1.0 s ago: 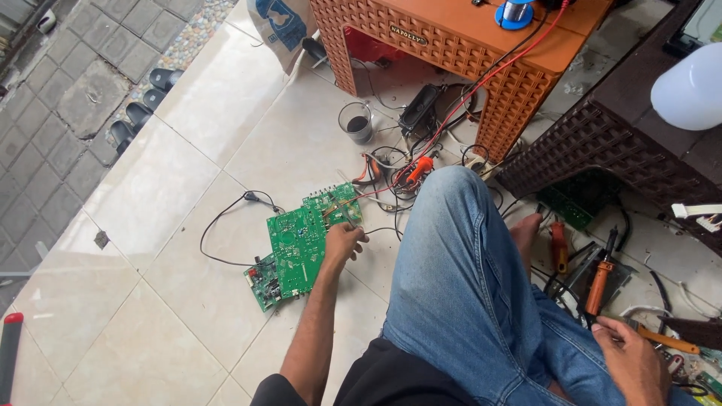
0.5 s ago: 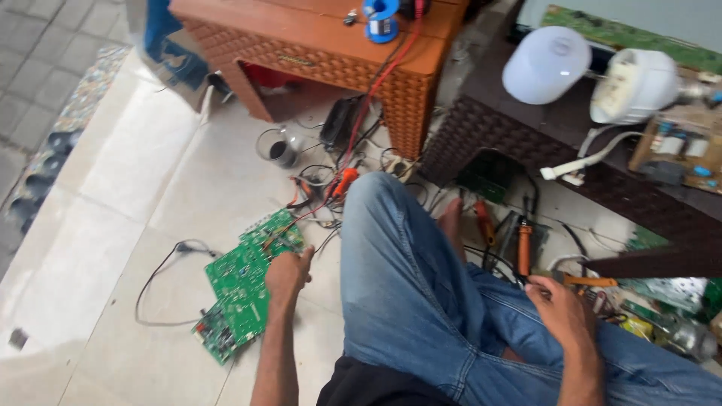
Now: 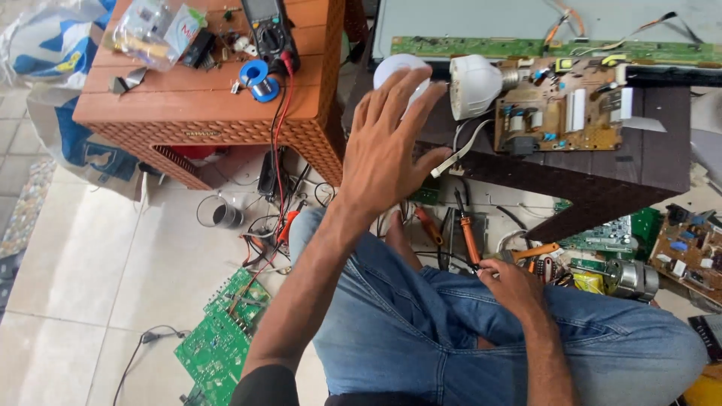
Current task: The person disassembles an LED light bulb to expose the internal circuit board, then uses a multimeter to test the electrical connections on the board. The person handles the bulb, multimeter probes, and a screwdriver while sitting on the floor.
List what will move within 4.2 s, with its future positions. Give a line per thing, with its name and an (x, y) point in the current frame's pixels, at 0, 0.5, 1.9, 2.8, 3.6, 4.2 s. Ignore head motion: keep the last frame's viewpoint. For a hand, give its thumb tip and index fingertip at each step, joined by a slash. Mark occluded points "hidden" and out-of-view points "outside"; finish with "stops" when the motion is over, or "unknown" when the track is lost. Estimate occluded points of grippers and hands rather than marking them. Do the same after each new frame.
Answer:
white LED bulb body with screw base: (478, 86) (467, 61) (483, 161) (511, 188) (461, 165) (457, 159)
orange soldering iron: (469, 239) (475, 240) hidden (514, 265) stops
left hand: (448, 151)/(441, 85) (474, 114)/(455, 19) (444, 152)/(499, 142) (543, 245)/(510, 140) (408, 156)/(470, 141) (410, 154)/(469, 124)
right hand: (480, 274)/(482, 266) (483, 276)/(483, 269) (525, 195)/(518, 192) (532, 217)/(530, 191) (514, 229)/(501, 213) (468, 254)/(460, 245)

